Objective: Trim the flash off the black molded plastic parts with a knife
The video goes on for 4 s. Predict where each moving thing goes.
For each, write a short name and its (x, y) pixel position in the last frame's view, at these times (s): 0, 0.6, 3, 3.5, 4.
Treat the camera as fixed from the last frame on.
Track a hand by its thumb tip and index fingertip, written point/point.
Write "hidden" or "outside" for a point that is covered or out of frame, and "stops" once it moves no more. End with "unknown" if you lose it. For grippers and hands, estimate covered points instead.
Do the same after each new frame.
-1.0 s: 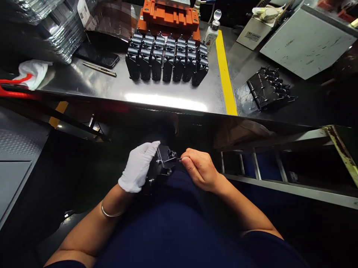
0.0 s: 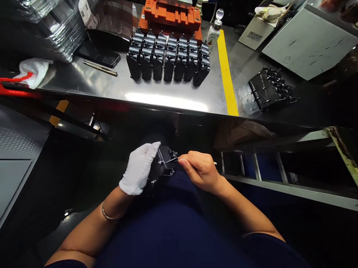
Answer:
black molded plastic part: (161, 169) (165, 169) (214, 59) stops
black molded plastic part: (270, 88) (270, 88) (290, 73) (231, 94) (175, 110)
slim trimming knife: (178, 159) (185, 169) hidden hidden (191, 99)
left hand: (160, 142)/(160, 153) (161, 148)/(160, 156) (156, 126)/(153, 129) (192, 127)/(188, 125) (171, 121)/(172, 117)
right hand: (181, 162)/(179, 167) (190, 173)/(186, 175) (280, 87)/(287, 86) (228, 114)/(230, 118) (194, 98)/(192, 101)

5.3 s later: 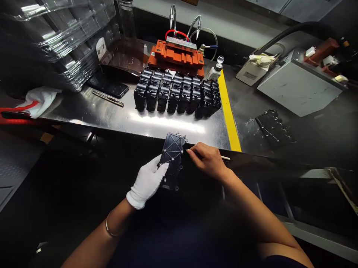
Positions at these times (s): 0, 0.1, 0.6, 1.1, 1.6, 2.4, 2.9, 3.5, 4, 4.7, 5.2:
black molded plastic part: (172, 160) (172, 160) (172, 159) (173, 159) (173, 159) (173, 158) (175, 175) (156, 186) (141, 194) (140, 227) (140, 231)
slim trimming knife: (189, 150) (187, 150) (187, 149) (187, 148) (187, 151) (187, 154) (209, 154) (190, 191) (182, 182) (167, 205) (170, 197)
left hand: (169, 164)/(170, 155) (169, 164)/(170, 155) (169, 163)/(169, 155) (170, 162)/(169, 154) (170, 162)/(169, 154) (171, 162)/(170, 154) (170, 183)/(174, 169) (155, 195)/(156, 194) (152, 197)/(148, 179) (138, 220)/(137, 203) (138, 228)/(136, 209)
right hand: (189, 151)/(190, 155) (188, 151)/(190, 155) (187, 150)/(189, 153) (188, 150)/(190, 155) (189, 150)/(190, 155) (189, 154)/(189, 159) (195, 153)/(196, 152) (178, 190)/(177, 179) (182, 196)/(182, 180) (167, 211)/(163, 204) (172, 199)/(168, 194)

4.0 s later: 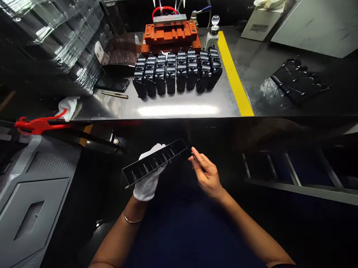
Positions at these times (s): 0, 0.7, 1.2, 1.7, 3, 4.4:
black molded plastic part: (156, 162) (156, 180) (156, 182) (156, 155) hidden (169, 169)
slim trimming knife: (191, 150) (178, 166) (180, 161) (209, 159) (195, 157) (188, 163)
left hand: (165, 164)/(160, 151) (154, 175)/(151, 163) (154, 179)/(151, 168) (161, 165)/(160, 159) unknown
right hand: (194, 162)/(191, 148) (179, 171)/(174, 165) (182, 162)/(178, 159) (186, 162)/(187, 147) (196, 160)/(193, 159) (189, 164)/(184, 164)

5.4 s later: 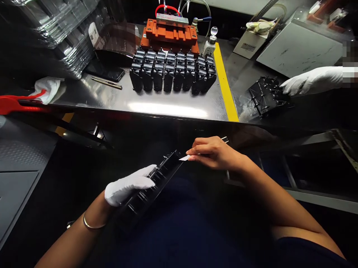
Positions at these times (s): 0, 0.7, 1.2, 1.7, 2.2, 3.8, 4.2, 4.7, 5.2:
black molded plastic part: (152, 188) (163, 180) (163, 179) (167, 165) (167, 167) hidden (167, 175) (165, 180) (163, 180)
slim trimming knife: (187, 157) (187, 145) (182, 150) (188, 156) (191, 169) (193, 170) (196, 172) (184, 174) (185, 174)
left hand: (156, 184)/(167, 175) (163, 180)/(168, 174) (169, 179)/(170, 171) (168, 176)/(155, 155) (170, 182)/(162, 160) unknown
right hand: (191, 159)/(186, 157) (188, 147)/(183, 151) (183, 153)/(183, 160) (182, 169)/(190, 160) (183, 176)/(198, 170) (193, 171)/(205, 177) (196, 182)/(205, 178) (179, 198)/(189, 175) (178, 192)/(190, 175)

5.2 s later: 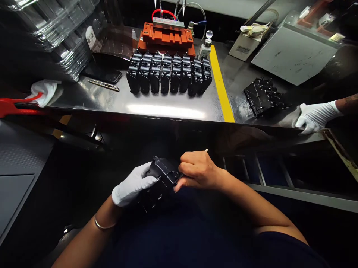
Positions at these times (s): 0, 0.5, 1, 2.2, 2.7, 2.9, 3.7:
black molded plastic part: (160, 181) (165, 180) (156, 151) (157, 158) (161, 160) stops
slim trimming knife: (181, 175) (197, 161) (183, 158) (186, 155) (182, 156) (183, 155) (182, 159)
left hand: (158, 178)/(164, 168) (163, 180)/(166, 164) (155, 153)/(158, 148) (157, 158)/(160, 153) (160, 160)/(165, 155) (161, 160)/(165, 155) (159, 163)/(163, 159)
right hand: (174, 192)/(187, 175) (186, 179)/(185, 172) (175, 155)/(175, 154) (189, 156)/(177, 154) (182, 159)/(179, 158) (183, 157)/(180, 156) (182, 162)/(179, 161)

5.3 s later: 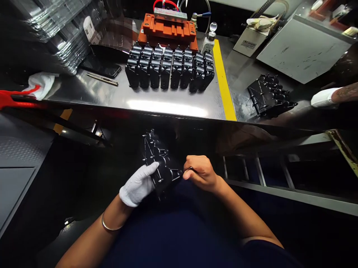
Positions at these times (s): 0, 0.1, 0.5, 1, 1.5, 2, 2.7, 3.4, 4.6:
black molded plastic part: (159, 164) (157, 167) (166, 159) (153, 145) (155, 151) (150, 153) (153, 157) (160, 164) (149, 155)
slim trimming knife: (188, 170) (202, 153) (206, 152) (194, 157) (190, 158) (199, 150) (176, 173) (178, 159) (172, 156)
left hand: (159, 162)/(164, 163) (155, 156)/(170, 160) (151, 163)/(155, 162) (155, 151)/(154, 150) (161, 156)/(160, 154) (157, 157)/(154, 155) (158, 166)/(161, 156) (157, 161)/(158, 156) (151, 159)/(157, 146)
right hand: (183, 173)/(189, 175) (189, 155)/(189, 153) (191, 160)/(191, 144) (183, 155)/(181, 156) (183, 156)/(183, 160) (191, 145)/(193, 145) (170, 181)/(185, 175) (179, 158)/(185, 161) (177, 152)/(169, 158)

